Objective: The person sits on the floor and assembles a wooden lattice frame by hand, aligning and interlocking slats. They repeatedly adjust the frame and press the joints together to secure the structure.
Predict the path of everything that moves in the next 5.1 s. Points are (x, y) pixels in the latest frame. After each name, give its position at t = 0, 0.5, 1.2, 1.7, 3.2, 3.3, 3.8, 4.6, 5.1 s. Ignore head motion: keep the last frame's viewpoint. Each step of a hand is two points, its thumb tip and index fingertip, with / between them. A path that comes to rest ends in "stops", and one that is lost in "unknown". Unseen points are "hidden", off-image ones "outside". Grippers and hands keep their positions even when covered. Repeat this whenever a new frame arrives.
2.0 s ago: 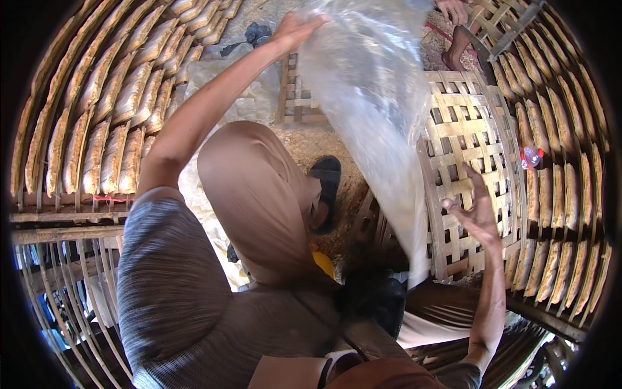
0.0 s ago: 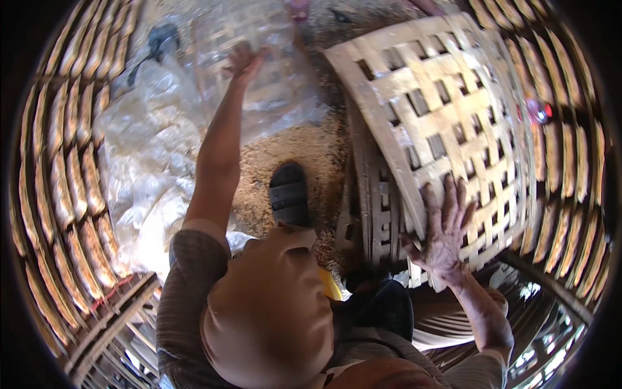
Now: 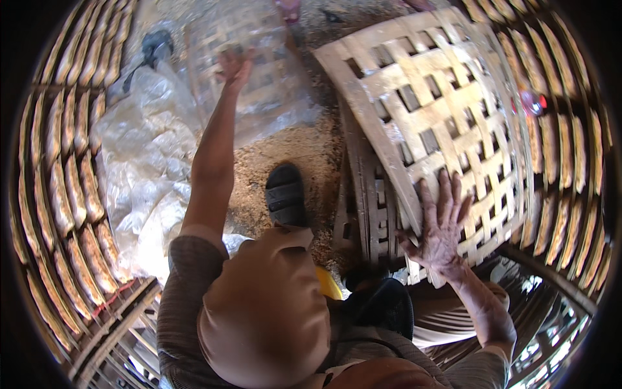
woven bamboo lattice tray: (435, 122) (458, 147) (519, 206) (546, 175) hidden hidden hidden (599, 216) (598, 217)
left hand: (251, 47)/(226, 45) (311, 68)/(336, 38) (441, 66)/(473, 44) (559, 65)/(543, 27) unknown
right hand: (403, 231)/(425, 180) (399, 215)/(416, 173) (525, 253)/(534, 248) (579, 233)/(591, 226) unknown

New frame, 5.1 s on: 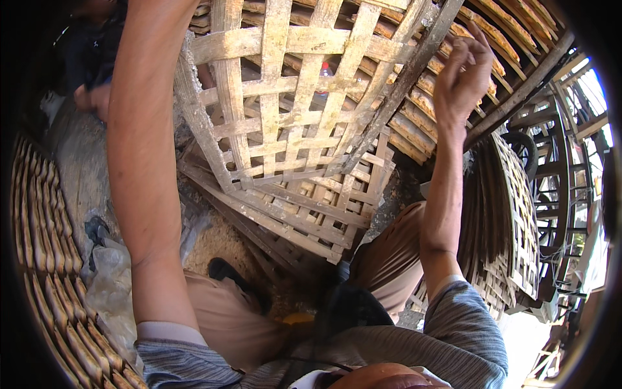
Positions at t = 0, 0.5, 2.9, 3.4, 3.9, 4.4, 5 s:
woven bamboo lattice tray: (296, 78) (295, 79) (297, 94) (243, 157) (205, 177) (236, 196) (229, 214)
right hand: (454, 45)/(457, 45) (392, 70)/(396, 50) (400, 73)/(388, 83) (356, 98)/(327, 103) (303, 176)/(315, 176) (308, 188)/(315, 178) (304, 200)/(303, 194)

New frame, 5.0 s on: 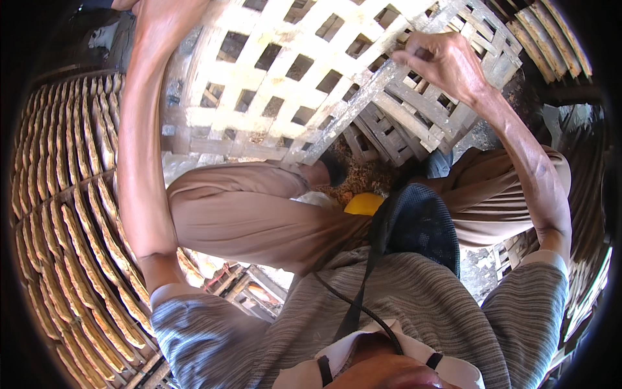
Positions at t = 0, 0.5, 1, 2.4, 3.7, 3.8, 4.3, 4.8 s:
woven bamboo lattice tray: (287, 63) (294, 58) (286, 38) (297, 12) (306, 9) outside outside outside
right hand: (400, 57)/(400, 50) (384, 79)/(381, 79) (419, 34)/(424, 31) (422, 17)/(428, 10) outside outside unknown

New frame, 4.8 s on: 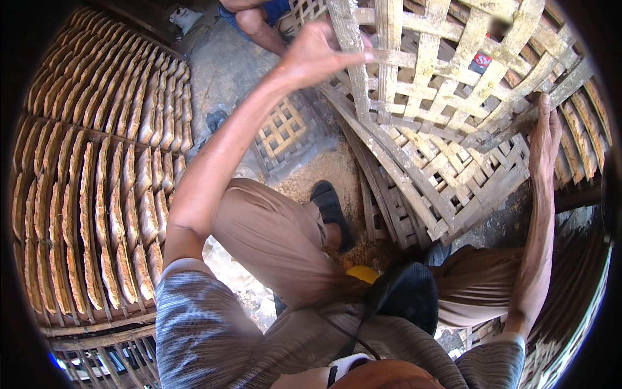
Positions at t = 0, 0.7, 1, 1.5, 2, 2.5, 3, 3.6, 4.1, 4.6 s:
left hand: (370, 57)/(360, 54) (364, 69)/(349, 74) (367, 62)/(356, 56) (365, 49)/(360, 40) (371, 85)/(362, 71) (368, 87)/(360, 78) (368, 79)/(355, 73) (374, 86)/(360, 75) (367, 101)/(362, 80) (366, 101)/(360, 85)
right hand: (546, 96)/(530, 97) (541, 96)/(527, 94) (542, 98)/(527, 97) (542, 100)/(528, 98) (530, 99)/(523, 105) (533, 98)/(526, 104) (528, 95)/(523, 108) stops

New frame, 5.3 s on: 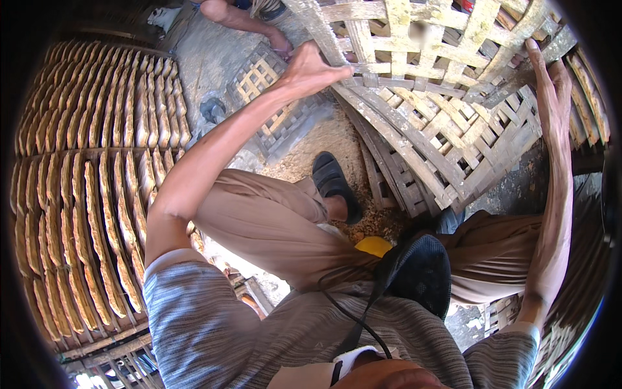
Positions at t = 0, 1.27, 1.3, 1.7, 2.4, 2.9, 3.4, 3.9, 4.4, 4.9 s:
woven bamboo lattice tray: (432, 27) (427, 27) (427, 27) (430, 29) (431, 29) (432, 29) (430, 29) (429, 20) (428, 17) (430, 6)
left hand: (350, 67)/(337, 70) (350, 83)/(337, 75) (350, 83)/(337, 75) (350, 69)/(344, 64) (356, 85)/(343, 74) (354, 88)/(340, 78) (351, 77)/(341, 68) (353, 72)/(344, 65) (354, 82)/(342, 67) (318, 29)/(307, 26)
right hand: (529, 47)/(535, 67) (520, 48)/(528, 67) (520, 48)/(529, 66) (522, 47)/(530, 65) (522, 46)/(529, 61) (519, 45)/(530, 63) (515, 43)/(527, 58) (511, 42)/(526, 56) (512, 40)/(522, 53) (511, 41)/(519, 49)

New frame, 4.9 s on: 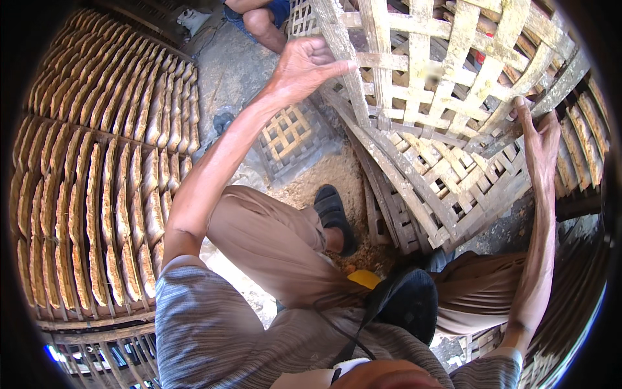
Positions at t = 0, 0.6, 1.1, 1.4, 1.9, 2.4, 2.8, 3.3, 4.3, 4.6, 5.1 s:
woven bamboo lattice tray: (452, 63) (458, 52) (464, 34) (463, 25) (466, 14) (469, 14) (467, 16) (467, 17) (467, 12) (466, 12) (467, 6)
left hand: (352, 70)/(342, 65) (365, 45)/(348, 44) (356, 11)/outside (362, 10)/outside outside outside outside (352, 10)/outside outside outside outside

